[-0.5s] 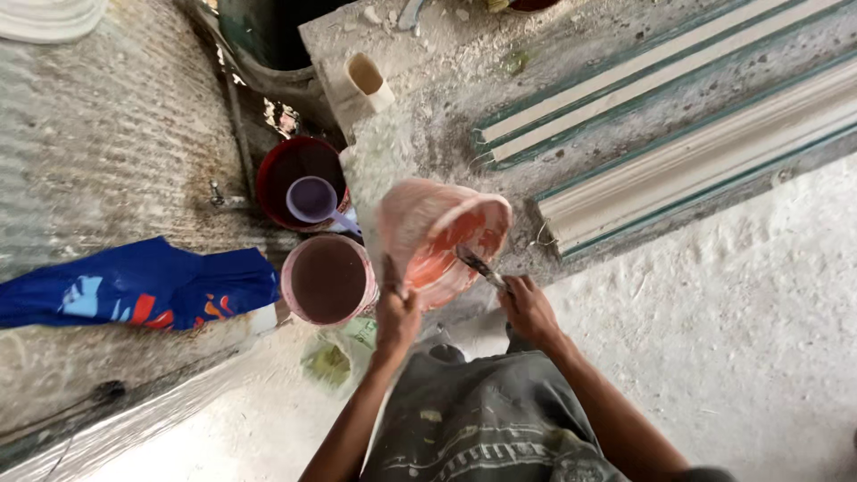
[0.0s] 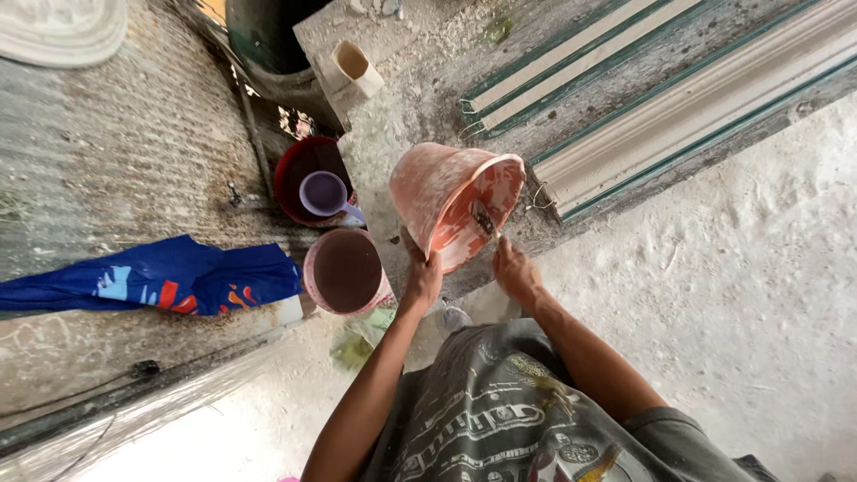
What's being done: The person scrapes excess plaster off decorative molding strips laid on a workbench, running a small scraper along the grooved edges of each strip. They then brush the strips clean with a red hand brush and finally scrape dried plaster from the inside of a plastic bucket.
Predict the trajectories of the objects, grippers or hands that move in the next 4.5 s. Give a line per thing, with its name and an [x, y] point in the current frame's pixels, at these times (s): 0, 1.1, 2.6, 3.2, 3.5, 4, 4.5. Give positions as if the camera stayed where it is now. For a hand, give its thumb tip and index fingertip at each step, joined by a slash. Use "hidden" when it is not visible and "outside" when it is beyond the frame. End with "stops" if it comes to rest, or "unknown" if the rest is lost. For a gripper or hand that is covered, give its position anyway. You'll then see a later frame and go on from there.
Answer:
orange plastic bucket: [455, 201] [434, 219] [431, 220] [408, 207] [415, 202] [427, 216] [465, 163]
small metal scraper: [489, 225] [469, 256] [482, 231] [481, 211] [477, 222] [480, 193] [466, 218]
left hand: [432, 251]/[399, 232] [426, 275]/[427, 274] [413, 274]/[422, 272] [401, 265]/[415, 264] [398, 260]/[412, 259] [407, 252]/[370, 244] [425, 239]/[409, 229]
right hand: [490, 255]/[493, 242] [482, 265]/[484, 265] [496, 259]/[503, 264] [499, 235]/[505, 241] [495, 245]/[506, 253] [498, 212]/[499, 205] [476, 234]/[475, 235]

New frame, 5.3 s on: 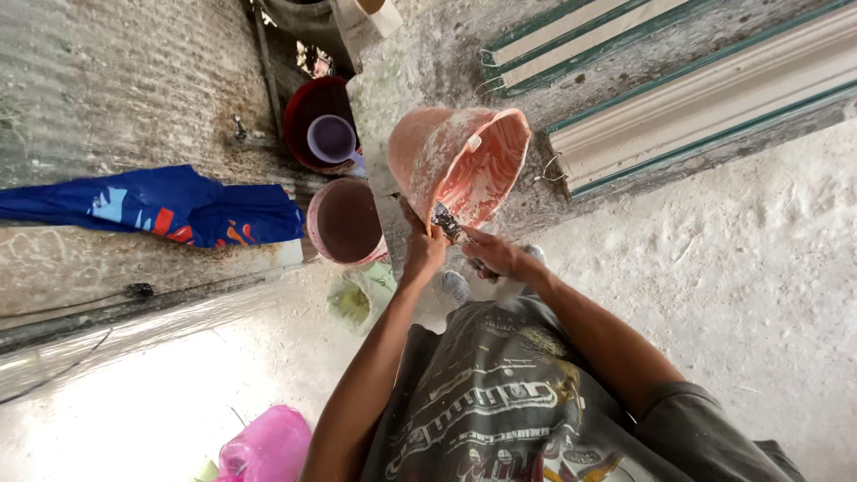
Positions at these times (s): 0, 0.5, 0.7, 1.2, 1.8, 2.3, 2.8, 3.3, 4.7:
orange plastic bucket: [458, 166] [454, 172] [454, 174] [462, 165] [457, 166] [455, 173] [451, 180] [450, 182] [445, 173]
small metal scraper: [454, 229] [456, 227] [510, 164] [477, 220] [475, 227] [497, 201] [506, 176] [475, 217] [473, 143]
left hand: [432, 228]/[395, 205] [432, 229]/[392, 205] [431, 230]/[392, 206] [444, 225]/[407, 203] [443, 224]/[402, 201] [442, 230]/[401, 209] [438, 239]/[401, 218] [445, 238]/[425, 226] [423, 209]/[381, 191]
right hand: [471, 244]/[461, 229] [476, 242]/[468, 236] [519, 187]/[513, 165] [487, 240]/[484, 222] [485, 234]/[472, 220] [505, 217]/[501, 193] [513, 202]/[510, 175] [492, 235]/[485, 213] [479, 171]/[472, 146]

